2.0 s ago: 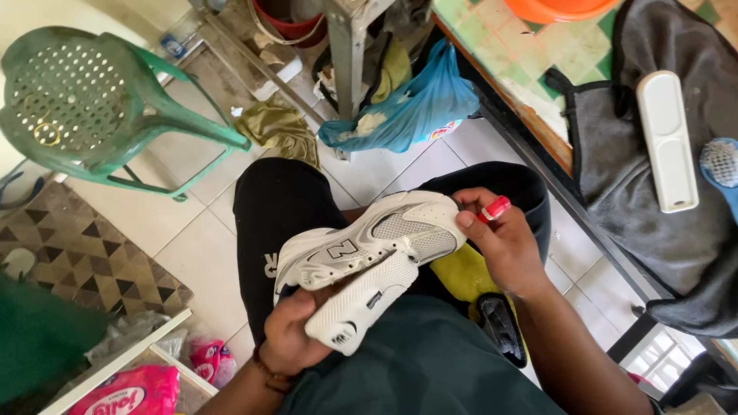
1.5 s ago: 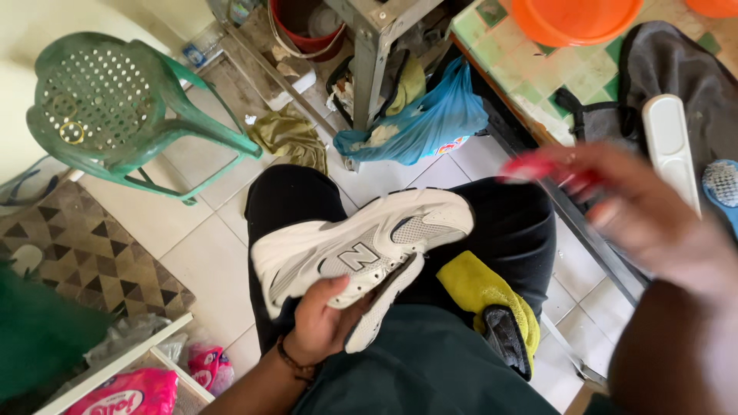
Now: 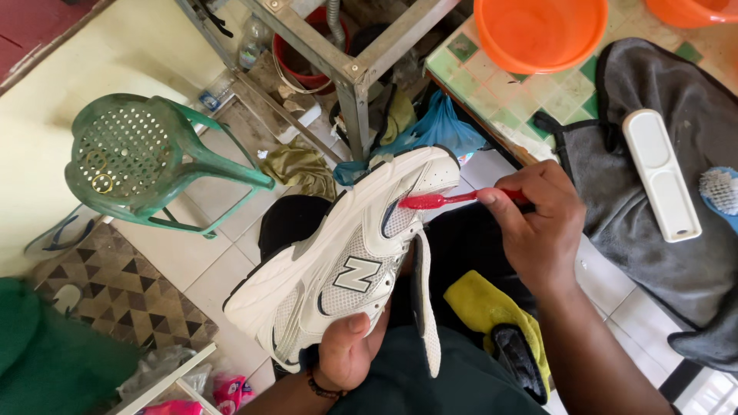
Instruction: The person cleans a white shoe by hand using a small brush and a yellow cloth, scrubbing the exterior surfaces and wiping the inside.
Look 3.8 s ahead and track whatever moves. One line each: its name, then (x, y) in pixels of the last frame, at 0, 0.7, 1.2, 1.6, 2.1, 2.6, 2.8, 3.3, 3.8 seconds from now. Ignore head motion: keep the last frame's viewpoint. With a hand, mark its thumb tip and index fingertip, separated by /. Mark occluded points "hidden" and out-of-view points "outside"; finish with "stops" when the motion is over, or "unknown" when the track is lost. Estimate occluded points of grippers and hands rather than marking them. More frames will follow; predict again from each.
white sneaker: (344, 263) (369, 270) (358, 275) (354, 268) (361, 264) (348, 267) (354, 259) (352, 230) (330, 237)
red toothbrush: (461, 198) (481, 204) (468, 230) (421, 292) (407, 306) (414, 287) (429, 247) (429, 239) (540, 30)
left hand: (364, 323)/(369, 257) (410, 327)/(403, 276) (428, 337)/(400, 270) (425, 329)/(419, 262) (433, 314)/(412, 271) (404, 326)/(384, 244) (393, 318)/(387, 287) (352, 292)/(356, 213) (330, 311)/(364, 271)
right hand: (483, 196)/(497, 196) (499, 200)/(507, 201) (490, 227)/(501, 221) (432, 301)/(461, 269) (419, 308)/(450, 280) (429, 292)/(455, 254) (441, 253)/(467, 236) (441, 247)/(479, 225) (562, 37)/(600, 21)

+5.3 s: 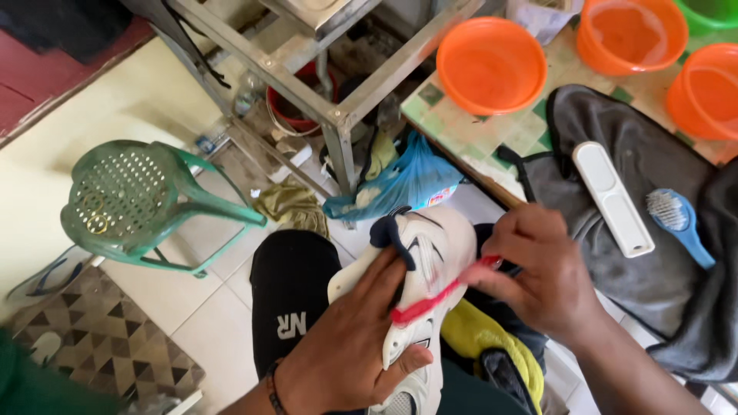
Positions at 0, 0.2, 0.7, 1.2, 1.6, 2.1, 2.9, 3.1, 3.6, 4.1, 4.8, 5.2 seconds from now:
white sneaker: (421, 294) (423, 296) (438, 317) (440, 307) (442, 293) (389, 306) (403, 283) (413, 286) (446, 329) (451, 344) (416, 322) (398, 307)
red toothbrush: (447, 289) (459, 249) (502, 280) (480, 304) (515, 194) (449, 326) (536, 74) (510, 162) (478, 289) (475, 295) (454, 312) (448, 319)
left hand: (428, 362)/(431, 275) (434, 366)/(435, 283) (400, 346)/(451, 326) (397, 347)/(427, 347) outside/(399, 365) (383, 394)/(369, 356) (400, 347)/(408, 300) (408, 350)/(388, 325) (436, 397)/(420, 371) (445, 412)/(406, 383) outside/(417, 387) (429, 393)/(429, 370)
right hand: (463, 287)/(487, 266) (484, 248)/(507, 234) (515, 285)/(542, 240) (478, 315)/(520, 274) (504, 211)/(482, 246) (464, 322)/(488, 287) (553, 65)/(592, 84) (518, 156)/(548, 151) (482, 311)/(500, 266) (481, 301)/(501, 260) (458, 312)/(486, 271) (455, 323)/(481, 286)

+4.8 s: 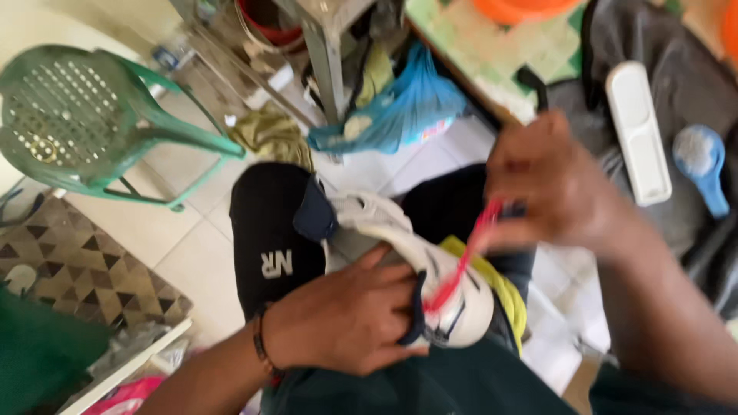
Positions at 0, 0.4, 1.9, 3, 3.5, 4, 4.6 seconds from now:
white sneaker: (415, 265) (396, 249) (363, 229) (319, 280) (332, 295) (345, 283) (368, 280)
red toothbrush: (464, 259) (455, 267) (404, 271) (312, 320) hidden hidden (413, 267)
left hand: (429, 364)/(412, 330) (425, 338)/(427, 315) (387, 314)/(363, 312) (338, 288)/(340, 280) (343, 306)/(341, 251) (359, 301)/(330, 221) (386, 304)/(363, 229)
right hand: (470, 261)/(504, 215) (465, 272)/(495, 231) (406, 272)/(448, 225) (337, 316)/(341, 319) unknown

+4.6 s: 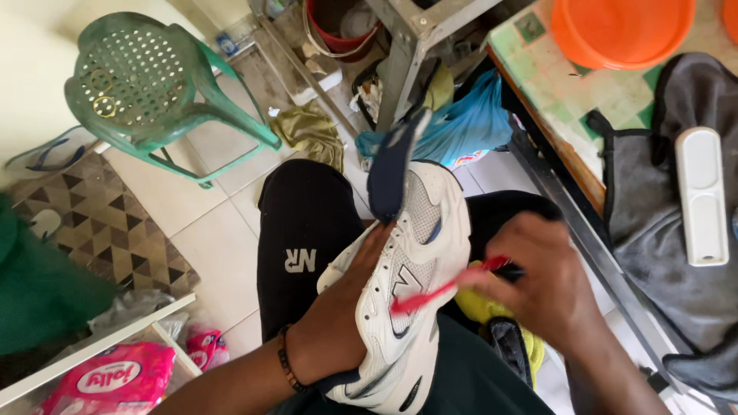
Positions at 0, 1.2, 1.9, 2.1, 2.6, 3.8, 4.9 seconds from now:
white sneaker: (404, 290) (389, 288) (387, 289) (396, 295) (394, 303) (332, 223) (362, 272)
red toothbrush: (450, 286) (427, 316) (435, 305) (432, 301) (454, 264) (507, 168) (458, 229)
left hand: (418, 318)/(406, 239) (410, 286)/(406, 231) (410, 288)/(407, 232) (414, 301)/(400, 230) (420, 304)/(423, 232) (277, 237)/(310, 311) (313, 288)/(368, 271)
right hand: (469, 279)/(499, 264) (434, 327)/(463, 297) (445, 311)/(473, 283) (448, 300)/(475, 278) (466, 268)/(492, 262) (536, 238)/(464, 190) (422, 248)/(415, 220)

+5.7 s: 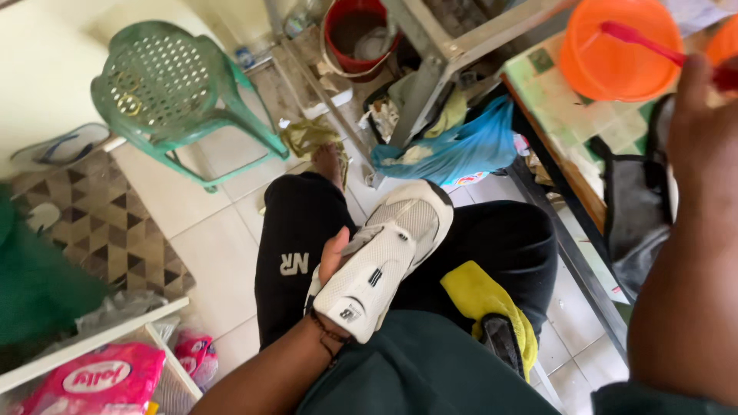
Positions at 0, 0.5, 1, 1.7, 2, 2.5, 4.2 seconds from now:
white sneaker: (386, 251) (379, 247) (383, 248) (351, 265) (351, 265) (348, 262) (364, 229)
red toothbrush: (657, 48) (440, 218) (447, 209) (438, 251) (425, 276) (441, 242) (464, 214)
left hand: (347, 238)/(392, 238) (338, 231)/(388, 222) (353, 248)/(388, 235) (402, 301)/(388, 249) (413, 302)/(392, 248) (409, 301)/(396, 255) (388, 244)/(416, 223)
right hand: (679, 73)/(694, 97) (446, 234)/(475, 234) (459, 223)/(489, 226) (457, 258)/(485, 242) (452, 272)/(477, 255) (455, 264)/(481, 247) (469, 228)/(492, 226)

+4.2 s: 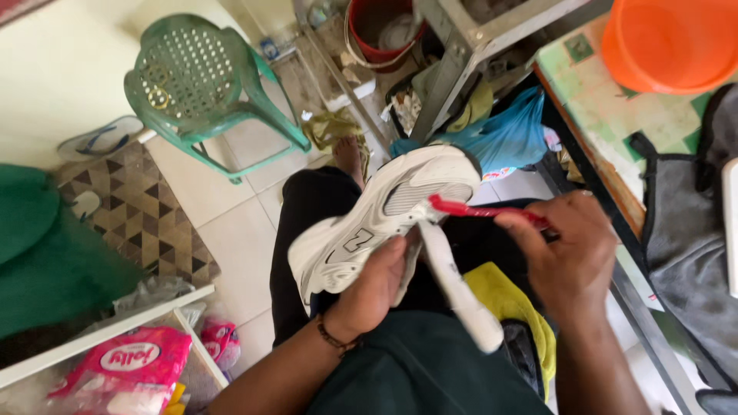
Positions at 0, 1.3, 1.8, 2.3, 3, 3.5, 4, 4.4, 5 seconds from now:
white sneaker: (381, 225) (406, 239) (400, 251) (406, 255) (402, 278) (357, 284) (321, 285) (320, 292) (329, 289)
red toothbrush: (487, 212) (451, 259) (706, 155) hidden hidden hidden hidden hidden hidden
yellow cloth with dark backing: (513, 323) (513, 323) (513, 323) (513, 323) (446, 231) (416, 267) (318, 301) (321, 257) (347, 220)
left hand: (404, 242)/(435, 221) (359, 221)/(396, 218) (358, 234)/(398, 244) (364, 235)/(423, 243) (388, 250)/(431, 251) (361, 250)/(363, 271) (285, 256)/(335, 287) (303, 277)/(335, 286) (342, 323)/(305, 327)
right hand: (491, 227)/(516, 226) (497, 254)/(526, 263) (711, 192)/(705, 240) unknown

